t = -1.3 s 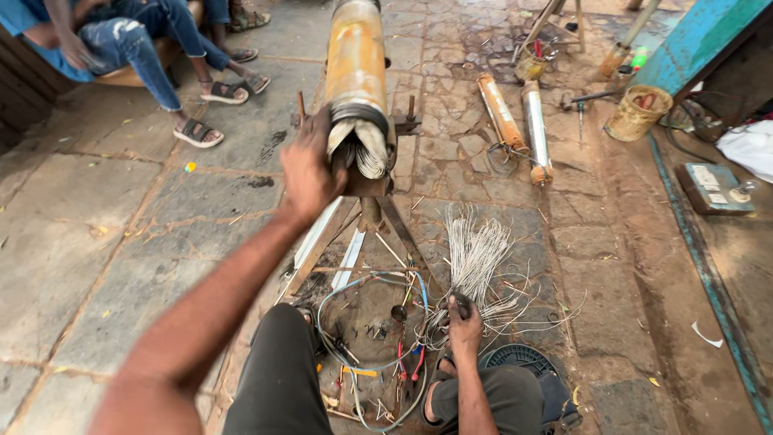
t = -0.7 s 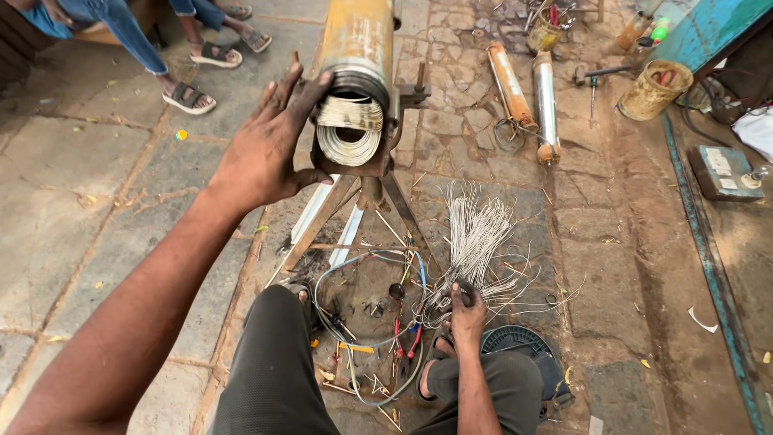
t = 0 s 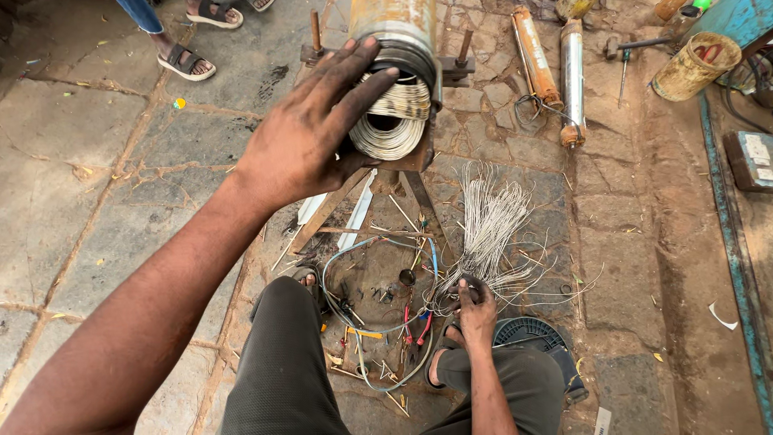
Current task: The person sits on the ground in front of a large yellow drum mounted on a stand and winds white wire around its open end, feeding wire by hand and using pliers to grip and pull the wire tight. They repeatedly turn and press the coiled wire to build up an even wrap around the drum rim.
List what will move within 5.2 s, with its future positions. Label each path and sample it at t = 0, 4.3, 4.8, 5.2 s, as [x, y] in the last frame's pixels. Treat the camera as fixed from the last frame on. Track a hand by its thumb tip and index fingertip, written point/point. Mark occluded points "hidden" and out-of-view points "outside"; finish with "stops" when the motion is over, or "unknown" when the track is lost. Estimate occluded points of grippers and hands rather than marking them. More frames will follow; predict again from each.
white wire coil winding: [391, 117] [490, 172] [503, 169] [489, 169]
right hand: [459, 278]/[463, 273] [492, 243]/[490, 190] [548, 241]/[500, 217] [575, 280]/[496, 258]

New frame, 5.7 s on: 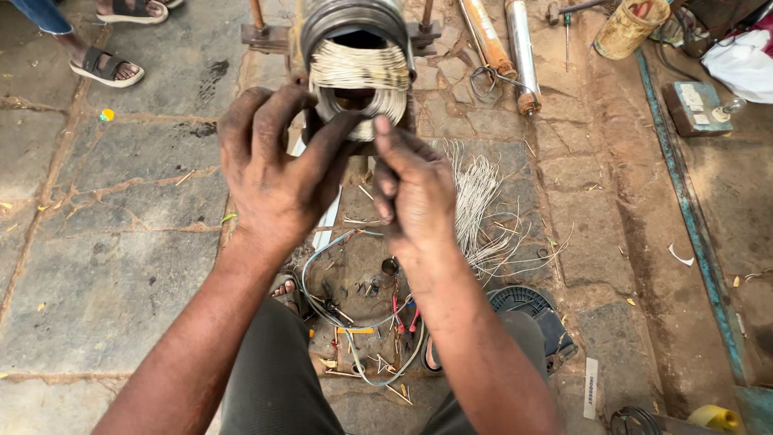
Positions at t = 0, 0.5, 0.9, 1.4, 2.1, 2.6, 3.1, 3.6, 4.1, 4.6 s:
white wire coil winding: [359, 82] [348, 85] [356, 95] [381, 105] [382, 103] [378, 100] [373, 99] [373, 94] [370, 94] [370, 88]
left hand: [353, 142]/[347, 115] [333, 131]/[338, 117] [337, 154]/[341, 134] [361, 166]/[360, 137] [348, 145]/[329, 120] [349, 141]/[332, 120] [355, 135]/[352, 120] [354, 131]/[351, 118] [352, 127]/[349, 114] [352, 123]/[349, 107]
right hand: [384, 129]/[373, 137] [378, 184]/[383, 143] [361, 160]/[364, 123] [378, 166]/[390, 138] [396, 158]/[398, 130] [397, 154]/[388, 125] [378, 154]/[383, 118] [372, 153]/[381, 113] [371, 145]/[376, 111] [375, 141]/[384, 106]

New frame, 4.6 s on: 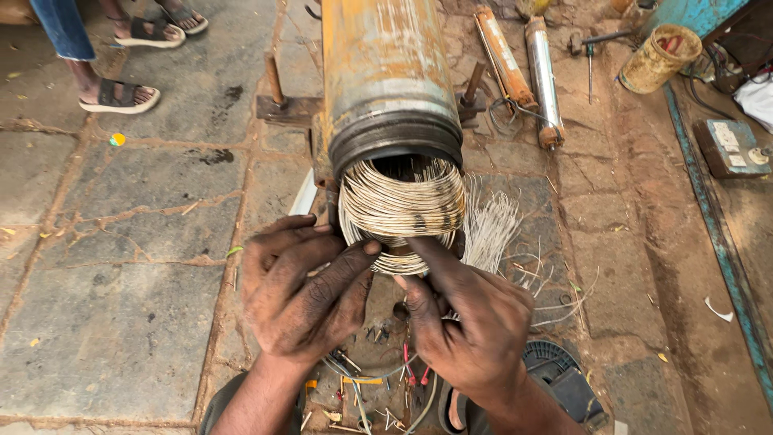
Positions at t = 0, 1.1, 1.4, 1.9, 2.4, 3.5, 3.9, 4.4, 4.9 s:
white wire coil winding: [401, 208] [382, 196] [382, 194] [385, 188] [388, 185] [395, 179] [399, 178] [404, 176] [412, 177]
left hand: [373, 254]/[371, 247] [354, 229]/[319, 208] [356, 232]/[319, 208] [361, 227]/[327, 201] [364, 224]/[333, 200] [372, 222]/[342, 190] [373, 220]/[343, 190] [372, 217]/[346, 190] [376, 219]/[350, 188]
right hand: [405, 277]/[421, 234] [365, 283]/[383, 217] [366, 279]/[379, 217] [372, 264]/[385, 211] [373, 260]/[387, 210] [390, 248]/[408, 197] [396, 248]/[415, 198] [402, 246]/[423, 195] [411, 247]/[435, 199]

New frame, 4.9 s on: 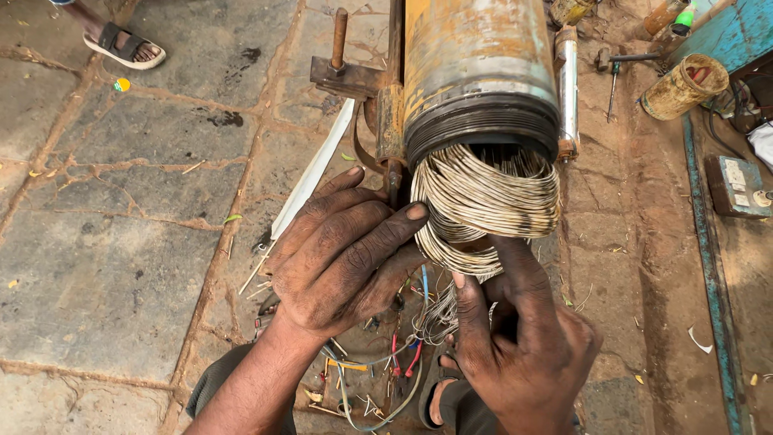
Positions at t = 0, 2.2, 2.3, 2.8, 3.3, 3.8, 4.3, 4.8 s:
long-handled metal cutting pliers: hidden [477, 393] [480, 394] [501, 415] [526, 392] [398, 273] [397, 235] [399, 208]
white wire coil winding: [486, 203] [381, 122] [395, 126] [349, 138] [389, 135] [407, 138] [414, 130] [414, 127]
left hand: [435, 247]/[416, 209] [348, 185]/[344, 159] [350, 164]/[353, 140] [285, 161]/[305, 130] [344, 175]/[361, 153] [377, 182]/[384, 155] [386, 178]/[386, 156] [386, 175]/[391, 153]
right hand: [461, 280]/[506, 232] [487, 386]/[488, 398] [484, 383]/[482, 395] [484, 393]/[482, 398] [534, 410]/[497, 377] [388, 386]/[374, 313] [377, 319]/[381, 260] [372, 270]/[371, 263]

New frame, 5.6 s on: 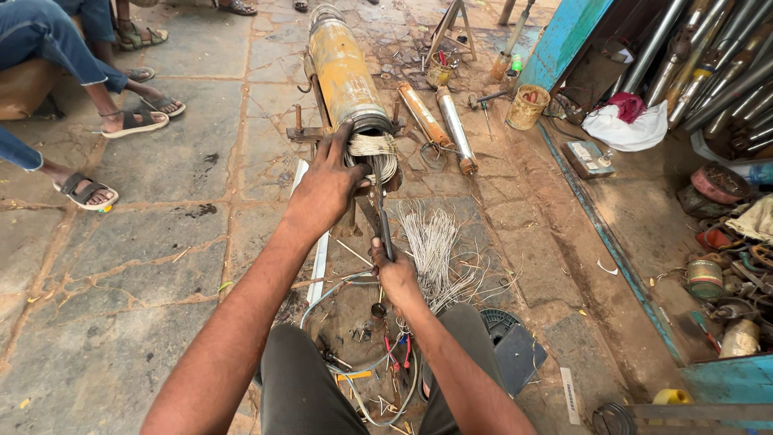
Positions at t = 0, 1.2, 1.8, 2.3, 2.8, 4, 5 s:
long-handled metal cutting pliers: [380, 215] [375, 210] [455, 290] [516, 335] hidden hidden hidden
white wire coil winding: [372, 155] [369, 152] [363, 157] [357, 154] [351, 151] [363, 139] [340, 135]
left hand: [364, 187]/[367, 173] [360, 185]/[363, 173] [345, 188]/[347, 169] [372, 221]/[371, 205] [341, 176]/[331, 166] [333, 162]/[334, 147] [322, 168]/[316, 156]
right hand: [371, 238]/[366, 256] [374, 247]/[365, 238] [456, 326]/[458, 311] [506, 329]/[525, 343] [411, 225]/[411, 215] [372, 171]/[379, 162] [334, 155]/[314, 141]

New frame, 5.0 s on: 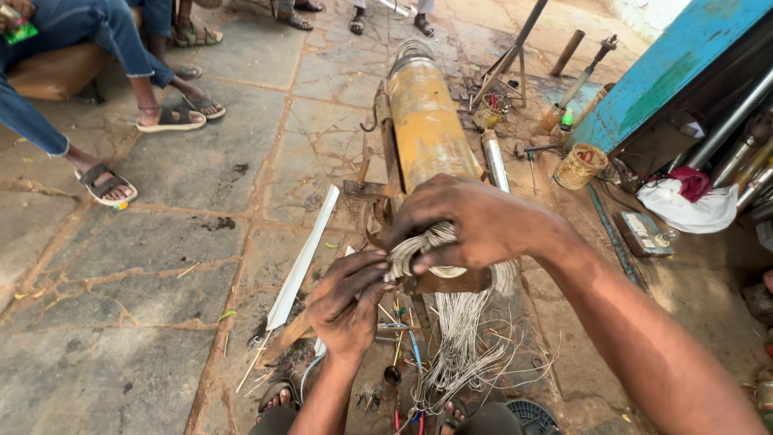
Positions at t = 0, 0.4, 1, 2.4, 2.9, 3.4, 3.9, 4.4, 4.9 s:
white wire coil winding: [425, 248] [416, 260] [426, 262] [423, 264] [419, 261] [420, 261] [422, 260] [426, 258] [429, 259]
left hand: [387, 284]/[381, 268] [377, 283]/[376, 272] [370, 276]/[373, 272] [360, 249]/[360, 236] [366, 299]/[366, 287] [365, 276]/[355, 273] [356, 260]/[344, 256] [376, 288]/[377, 288] [360, 243]/[343, 231]
right hand: [413, 279]/[386, 252] [417, 274]/[402, 257] stops

